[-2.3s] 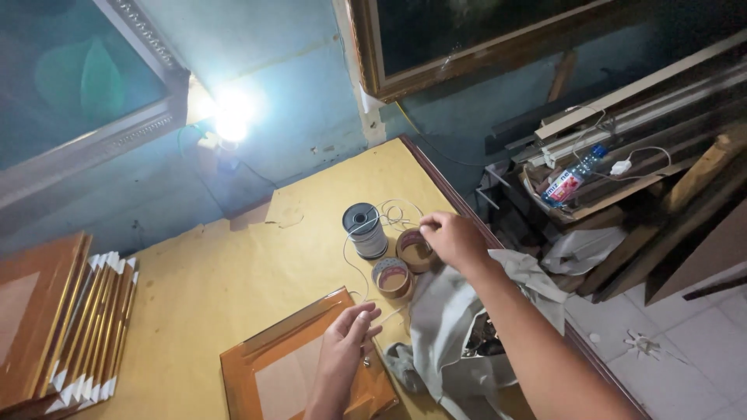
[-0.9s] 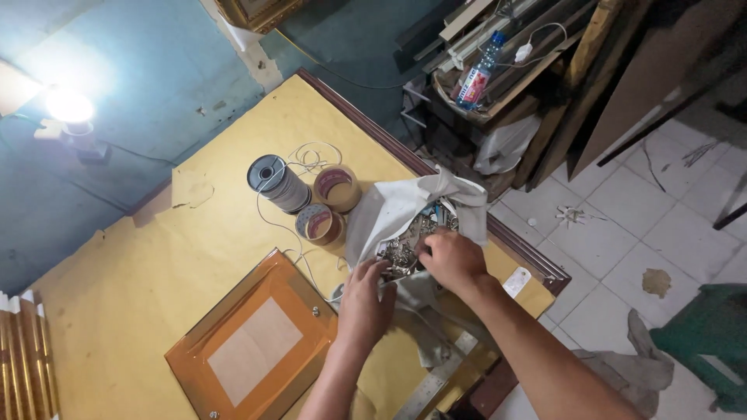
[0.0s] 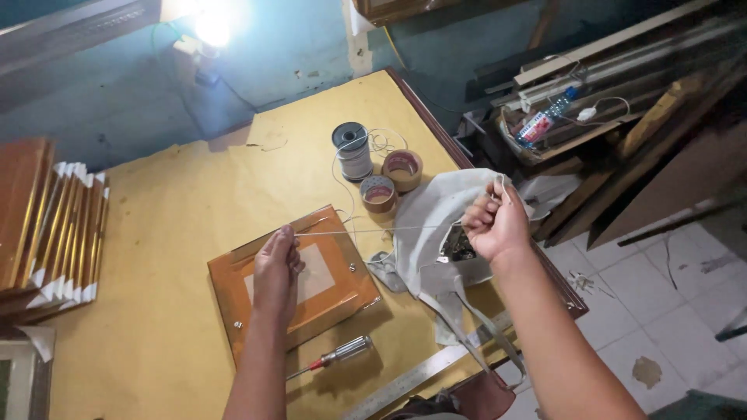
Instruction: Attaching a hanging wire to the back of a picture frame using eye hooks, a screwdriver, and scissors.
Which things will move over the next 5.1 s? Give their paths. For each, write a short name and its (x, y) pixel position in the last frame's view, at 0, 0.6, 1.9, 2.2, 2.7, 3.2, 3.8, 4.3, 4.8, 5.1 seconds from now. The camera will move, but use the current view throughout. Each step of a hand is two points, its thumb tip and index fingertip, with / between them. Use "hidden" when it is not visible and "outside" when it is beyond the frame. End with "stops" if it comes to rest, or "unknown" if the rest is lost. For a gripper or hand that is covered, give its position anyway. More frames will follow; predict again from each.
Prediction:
white hanging cord: (379, 230) (325, 288) (303, 302) (299, 304) (298, 305) (304, 304) (294, 309) stops
left hand: (289, 226)/(297, 242) (214, 329)/(215, 339) (238, 332)/(232, 338) (230, 339)/(229, 338) (230, 344)/(221, 339) (236, 334)/(231, 339) (222, 339)/(221, 341) stops
right hand: (495, 181)/(490, 189) (439, 208)/(436, 206) (235, 334)/(234, 331) (229, 342)/(227, 340) (236, 341)/(234, 335) (239, 337)/(244, 333) (231, 339)/(236, 335) (231, 338)/(236, 336) (230, 334)/(239, 336) (232, 341)/(236, 338)

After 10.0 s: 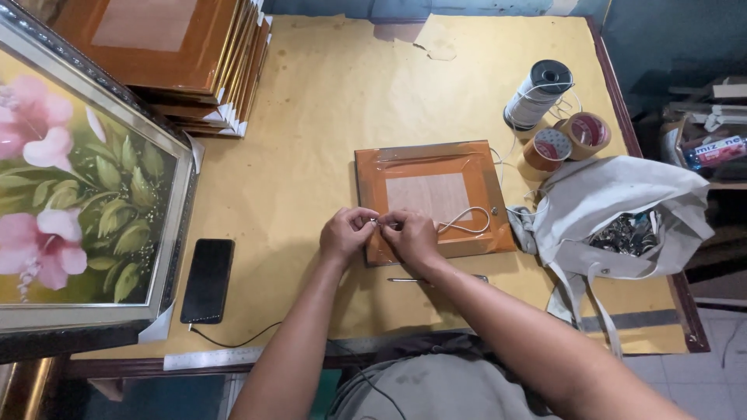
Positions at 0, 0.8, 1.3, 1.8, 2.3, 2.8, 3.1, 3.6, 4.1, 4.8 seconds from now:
left hand: (373, 226)/(374, 218) (373, 226)/(373, 217) (371, 224)/(374, 219) (371, 220)/(373, 217) (380, 218)/(378, 215) (384, 233)/(384, 229) (383, 217)/(376, 212) (376, 228)/(374, 225) (372, 227)/(372, 223) (368, 224)/(372, 218)
right hand: (380, 226)/(379, 220) (380, 224)/(383, 225) (379, 225)/(383, 223) (380, 229)/(377, 216) (389, 240)/(385, 236) (395, 218)/(394, 213) (391, 220)/(391, 212) (394, 222)/(391, 216) (386, 228)/(381, 213) (384, 226)/(379, 210)

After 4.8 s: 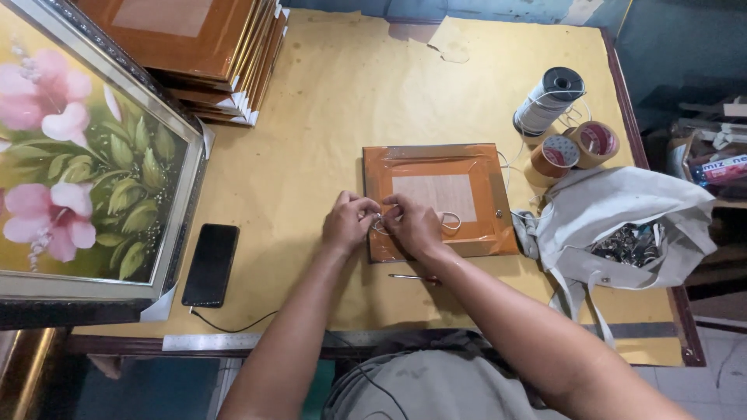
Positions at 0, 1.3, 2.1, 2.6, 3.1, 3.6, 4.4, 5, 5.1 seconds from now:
left hand: (373, 217)/(377, 212) (374, 210)/(375, 207) (382, 210)/(382, 207) (386, 213)/(386, 210) (382, 209)/(382, 210) (383, 209)/(382, 210) (383, 214)/(385, 208) (378, 205)/(380, 202) (368, 198)/(371, 198)
right hand: (389, 220)/(385, 203) (383, 220)/(384, 223) (396, 220)/(389, 208) (392, 218)/(391, 205) (390, 216)/(391, 207) (384, 215)/(386, 213) (389, 211)/(388, 214) (390, 225)/(394, 227) (391, 226)/(395, 228)

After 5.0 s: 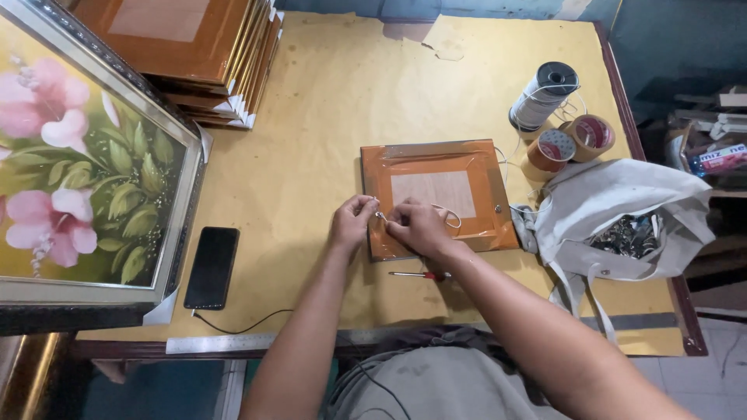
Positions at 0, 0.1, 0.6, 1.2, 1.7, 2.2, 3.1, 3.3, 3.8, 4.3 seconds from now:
white hanging cord: (449, 216) (449, 216) (401, 218) (409, 209) (388, 219) (437, 214) (438, 214) (437, 213) (438, 213) (398, 213)
left hand: (377, 204)/(378, 202) (367, 198)/(370, 197) (378, 200)/(378, 198) (384, 208)/(386, 203) (382, 216)/(385, 207) (371, 210)/(370, 208) (369, 209)/(366, 212) (373, 206)/(371, 210) stops
right hand: (389, 224)/(393, 226) (390, 225)/(394, 227) (399, 210)/(400, 215) (413, 197)/(413, 204) (387, 233)/(391, 236) (384, 219)/(385, 210) (379, 215)/(379, 211) (381, 218)/(381, 210) (386, 215)/(388, 214) (401, 225)/(409, 224)

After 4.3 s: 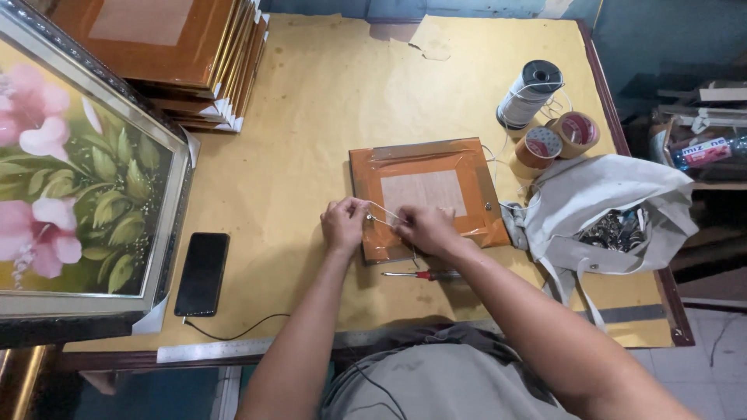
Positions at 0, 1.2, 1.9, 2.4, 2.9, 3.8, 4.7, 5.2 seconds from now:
white hanging cord: (389, 215) (490, 199) (451, 232) (455, 231) (466, 224) (478, 234) (492, 233) (479, 229)
metal scissors: hidden hidden hidden hidden hidden hidden (653, 234) (608, 209)
left hand: (368, 202)/(364, 210) (431, 198)/(427, 236) (469, 210)/(467, 209) (470, 207)/(465, 206) (476, 192)/(485, 188) (577, 218)/(568, 222) (584, 222)/(573, 222) (576, 203)/(570, 202)
right hand: (392, 227)/(400, 226) (632, 142)/(610, 152) (476, 214)/(479, 213) (481, 215)/(482, 209) (487, 209)/(497, 203) (598, 227)/(607, 223) (658, 240)/(653, 242) (594, 236)/(599, 227)

